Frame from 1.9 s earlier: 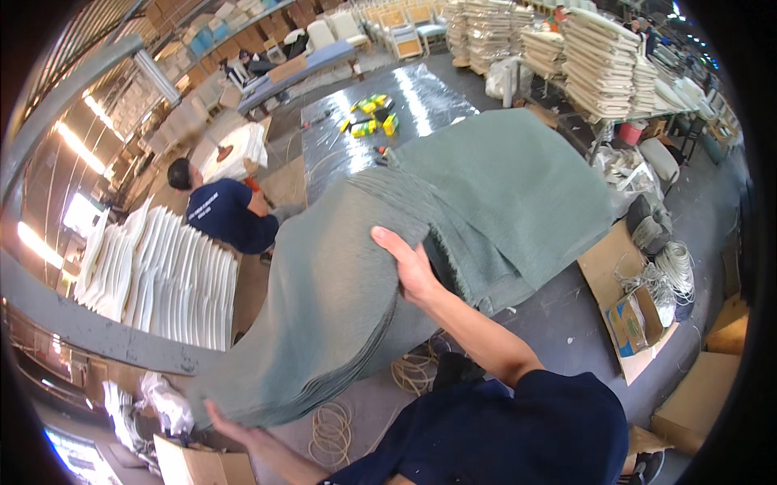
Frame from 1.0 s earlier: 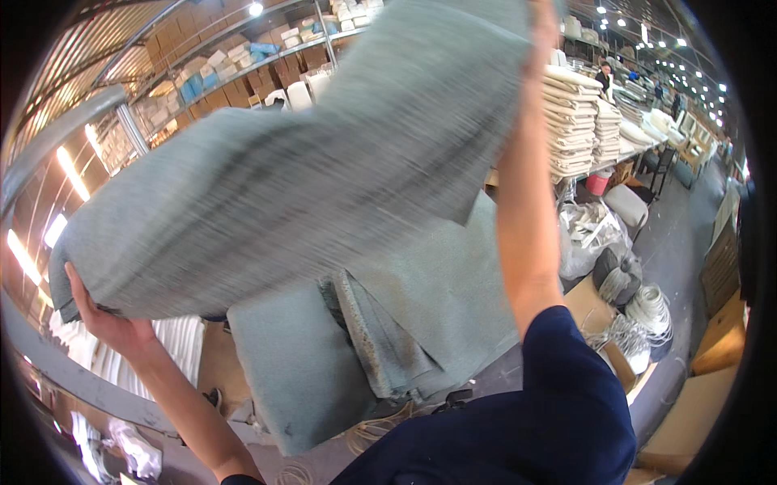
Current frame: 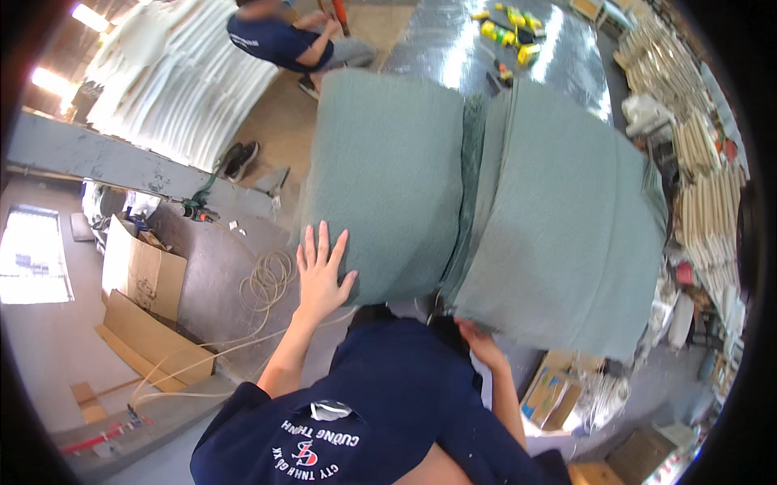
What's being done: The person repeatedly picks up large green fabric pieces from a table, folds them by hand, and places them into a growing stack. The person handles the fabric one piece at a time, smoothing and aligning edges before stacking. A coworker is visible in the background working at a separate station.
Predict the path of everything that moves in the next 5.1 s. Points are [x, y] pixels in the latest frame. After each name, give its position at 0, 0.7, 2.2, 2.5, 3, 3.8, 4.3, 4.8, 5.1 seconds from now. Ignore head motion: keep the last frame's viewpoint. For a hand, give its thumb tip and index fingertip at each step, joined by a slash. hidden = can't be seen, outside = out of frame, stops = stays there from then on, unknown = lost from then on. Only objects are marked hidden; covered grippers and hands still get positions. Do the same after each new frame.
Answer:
bundle of green fabric sheets: [386, 188] [386, 188] [389, 200] [374, 191] [331, 193] [309, 195] [318, 188] [332, 206] [347, 180]
left hand: [352, 274]/[346, 235] [336, 299]/[364, 276] [330, 287]/[333, 269] [290, 265]/[324, 207] [215, 212]/[232, 208] [210, 228]/[227, 214] [212, 226]/[230, 214] [200, 217]/[219, 202] [164, 175]/[187, 159]
right hand: [463, 329]/[459, 322] [410, 308]/[406, 304] [443, 311]/[443, 267] [341, 231]/[378, 220] [214, 297]/[214, 282] [236, 268]/[239, 258] [332, 250]/[330, 241] [308, 309]/[304, 301] [336, 247]/[336, 232]

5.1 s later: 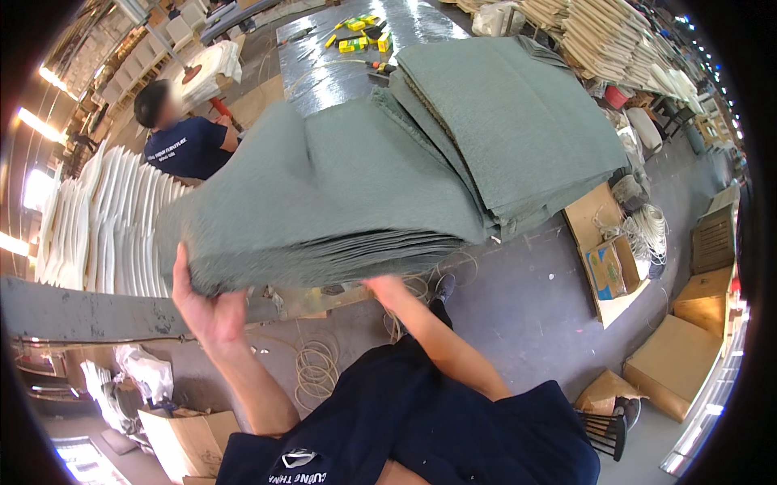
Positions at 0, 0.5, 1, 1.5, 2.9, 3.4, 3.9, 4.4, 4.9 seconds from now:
bundle of green fabric sheets: [334, 200] [338, 225] [309, 226] [246, 70] [499, 117] stops
left hand: [180, 247]/[196, 228] [214, 345]/[224, 333] [197, 336]/[199, 321] unknown
right hand: [363, 263]/[353, 254] [454, 256]/[424, 244] [428, 204]/[410, 197] unknown

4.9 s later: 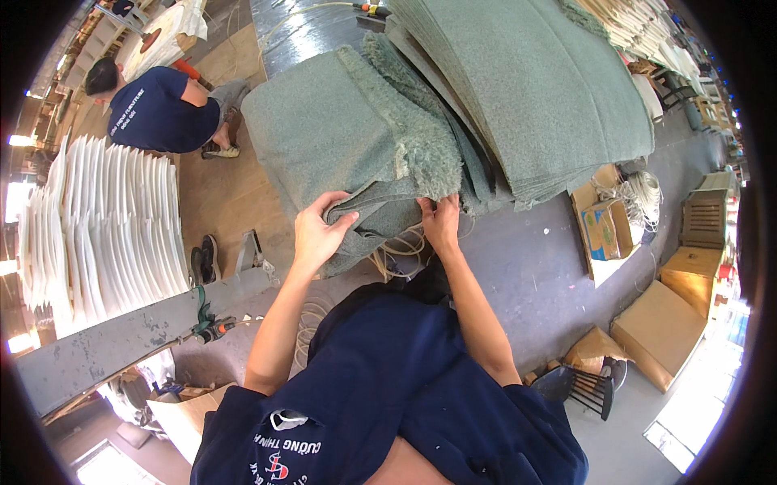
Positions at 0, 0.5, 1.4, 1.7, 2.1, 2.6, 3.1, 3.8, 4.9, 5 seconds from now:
bundle of frayed green fabric sheets: [350, 136] [350, 141] [337, 141] [330, 153] [308, 165] [297, 176] [322, 175] [325, 181] [314, 183] [309, 177]
left hand: [352, 216]/[344, 197] [354, 216]/[344, 198] [387, 213]/[366, 173] [258, 179]/[251, 164] [220, 200]/[221, 191] [199, 235]/[200, 220] [186, 219]/[190, 208] [185, 272]/[194, 257] [188, 270]/[199, 256] [173, 241]/[186, 230]
right hand: [421, 198]/[429, 194] [414, 224]/[419, 222] [399, 165]/[395, 152] [269, 220]/[264, 200] [370, 284]/[370, 287] [348, 155]/[368, 131] [471, 235]/[474, 233] [454, 202]/[413, 193] [427, 197]/[422, 211] [389, 232]/[358, 255]

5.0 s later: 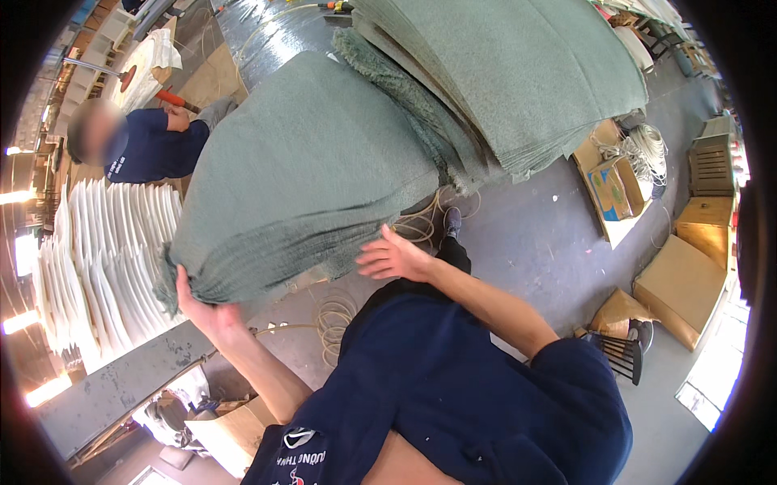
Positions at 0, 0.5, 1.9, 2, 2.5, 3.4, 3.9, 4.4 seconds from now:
bundle of frayed green fabric sheets: [303, 182] [304, 182] outside [530, 5] [482, 13] stops
left hand: [179, 267]/[191, 253] [208, 307]/[212, 291] [453, 69]/[412, 68] [504, 150]/[473, 140] [364, 265]/[328, 229] [353, 265]/[337, 226] [360, 267]/[337, 226] [360, 266]/[337, 226]
right hand: [387, 224]/[362, 251] [407, 145]/[395, 146] unknown

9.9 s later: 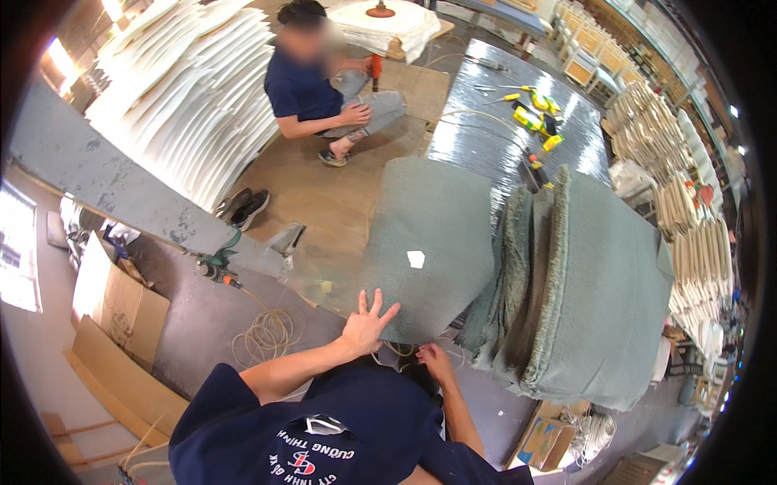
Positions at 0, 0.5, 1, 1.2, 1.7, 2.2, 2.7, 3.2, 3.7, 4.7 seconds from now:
left hand: [378, 343]/[398, 305] [377, 344]/[396, 305] [384, 338]/[392, 302] [357, 334]/[346, 304] [372, 387]/[363, 369] [370, 355]/[366, 332] [355, 335]/[364, 308] [373, 331]/[358, 298] [372, 331]/[351, 308] [378, 337]/[385, 312]
right hand: [422, 350]/[420, 349] [421, 348]/[419, 348] [440, 357]/[437, 357] [457, 337]/[453, 337] [470, 370]/[467, 367] [445, 373]/[444, 366] [416, 372]/[411, 367] [397, 359]/[391, 345] [385, 343]/[377, 330] [437, 315]/[418, 322]

